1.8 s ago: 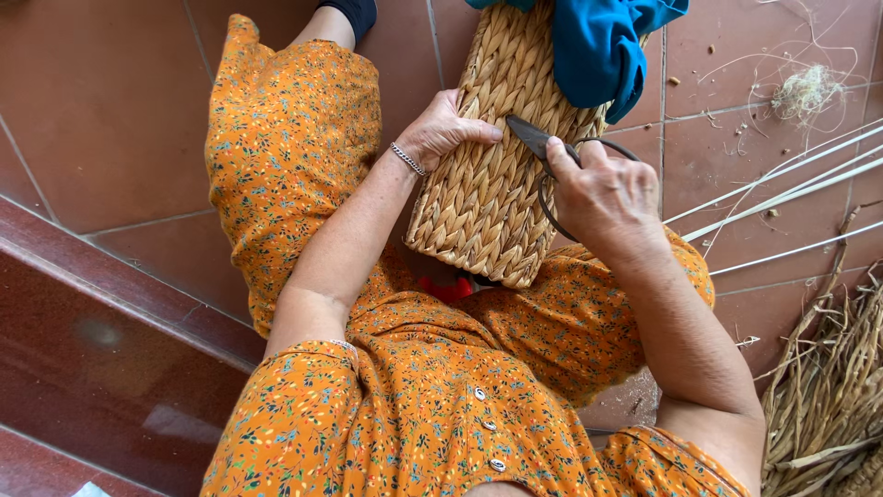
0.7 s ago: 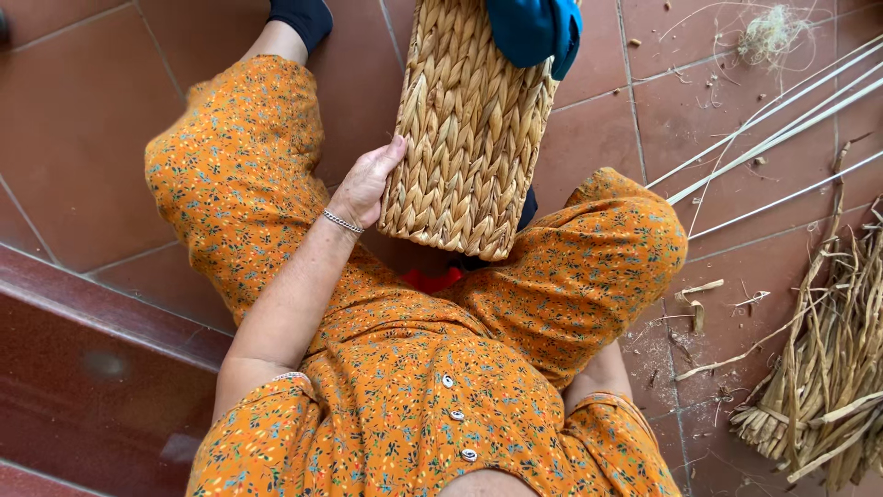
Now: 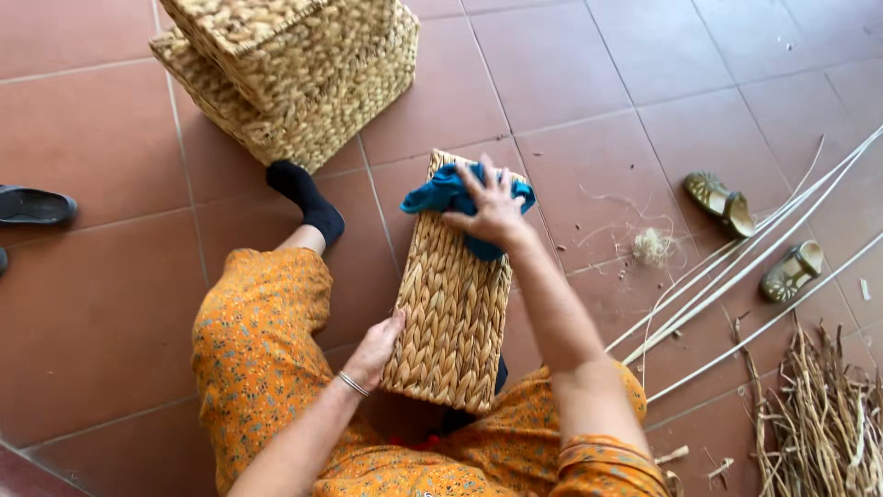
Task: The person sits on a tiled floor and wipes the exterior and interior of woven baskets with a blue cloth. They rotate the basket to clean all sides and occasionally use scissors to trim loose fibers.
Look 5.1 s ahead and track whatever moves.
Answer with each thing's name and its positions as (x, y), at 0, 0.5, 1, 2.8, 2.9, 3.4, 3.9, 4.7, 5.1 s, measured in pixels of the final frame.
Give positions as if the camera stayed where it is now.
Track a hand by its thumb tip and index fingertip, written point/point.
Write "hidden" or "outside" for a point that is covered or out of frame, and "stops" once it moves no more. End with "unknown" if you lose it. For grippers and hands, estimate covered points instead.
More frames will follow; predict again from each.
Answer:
woven rectangular basket: (455, 287) (449, 265) (440, 283) (459, 298) (469, 291) (479, 280) (472, 270) (469, 259) (469, 274)
blue cloth: (466, 204) (407, 339) (442, 204) (486, 282) (479, 265) (488, 233) (458, 316) (434, 322) (415, 329)
left hand: (399, 313)/(421, 321) (398, 301)/(419, 308) (395, 297)/(417, 306) (409, 312)/(434, 321) (411, 310)/(436, 312) (420, 302)/(433, 301) (418, 297)/(434, 313) (418, 300)/(429, 320) (417, 305)/(424, 332)
right hand: (452, 218)/(465, 163) (435, 355)/(434, 322) (463, 206)/(468, 170) (488, 247)/(498, 238) (480, 284)/(489, 264) (471, 236)/(482, 222) (443, 337)/(455, 306) (449, 308)/(467, 278) (441, 298)/(444, 278)

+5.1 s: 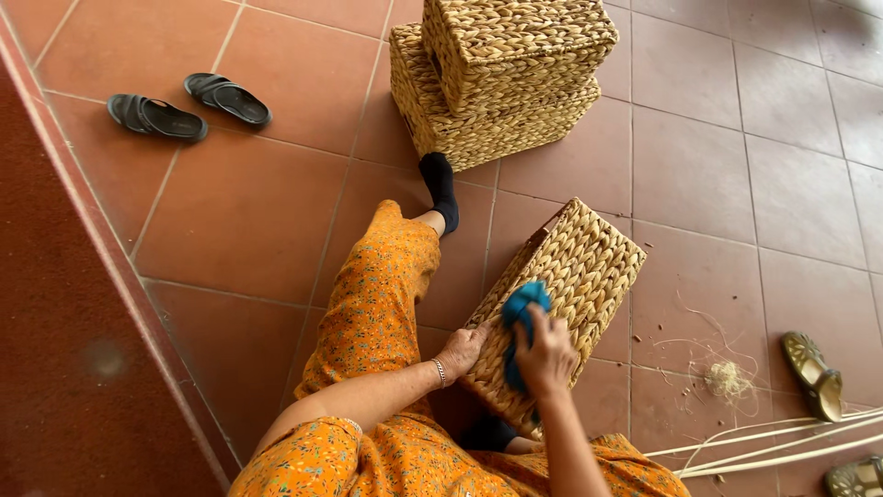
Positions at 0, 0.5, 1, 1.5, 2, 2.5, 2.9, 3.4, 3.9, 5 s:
blue cloth: (523, 324) (518, 341) (576, 292) (540, 372) (549, 373) (531, 334) (558, 331) (564, 360) (551, 350) (547, 347)
left hand: (488, 321)/(481, 349) (486, 319)/(492, 346) (487, 322)/(495, 348) (491, 325)/(493, 329) (525, 348)/(529, 334) (513, 306)/(524, 317) (534, 300)/(556, 305) (527, 344)/(526, 330) (518, 325)/(533, 292) (521, 398)/(542, 340)
right hand: (520, 321)/(531, 305) (505, 340)/(527, 323) (573, 289)/(592, 284) (526, 374)/(546, 359) (556, 366)/(572, 326) (572, 356)/(558, 320) (574, 391)/(558, 332) (623, 374)/(595, 341) (603, 372)/(580, 329) (606, 353)/(570, 329)

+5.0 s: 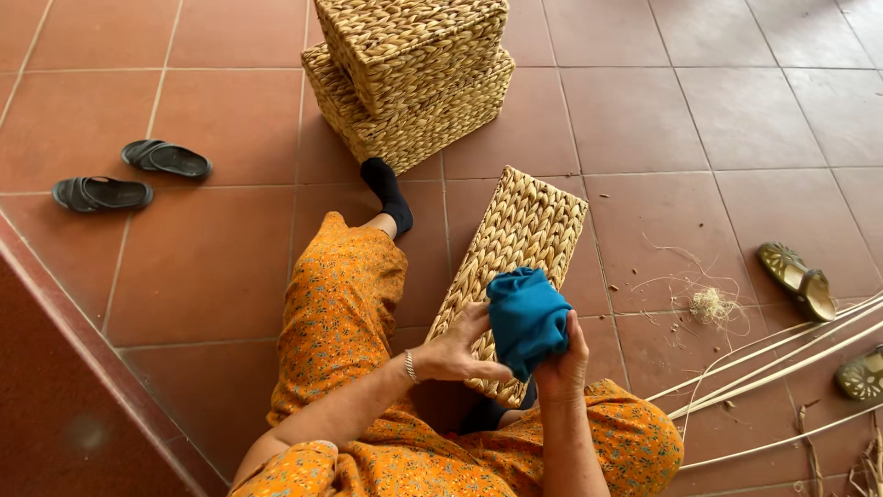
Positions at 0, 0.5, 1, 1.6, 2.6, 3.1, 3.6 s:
woven rectangular basket: (510, 269) (510, 269) (510, 269) (510, 269) (514, 304) (513, 305) (506, 316)
blue cloth: (526, 319) (519, 333) (497, 313) (503, 350) (524, 349) (534, 348) (560, 297)
left hand: (505, 373)/(516, 313) (513, 352)/(511, 302) (490, 311)/(483, 302) (487, 328)/(488, 321) (459, 308)/(457, 329) (462, 305)/(468, 320) (458, 305)/(459, 323)
right hand: (580, 312)/(546, 297) (575, 314)/(536, 295) (538, 316)/(505, 298) (513, 360)/(499, 345) unknown

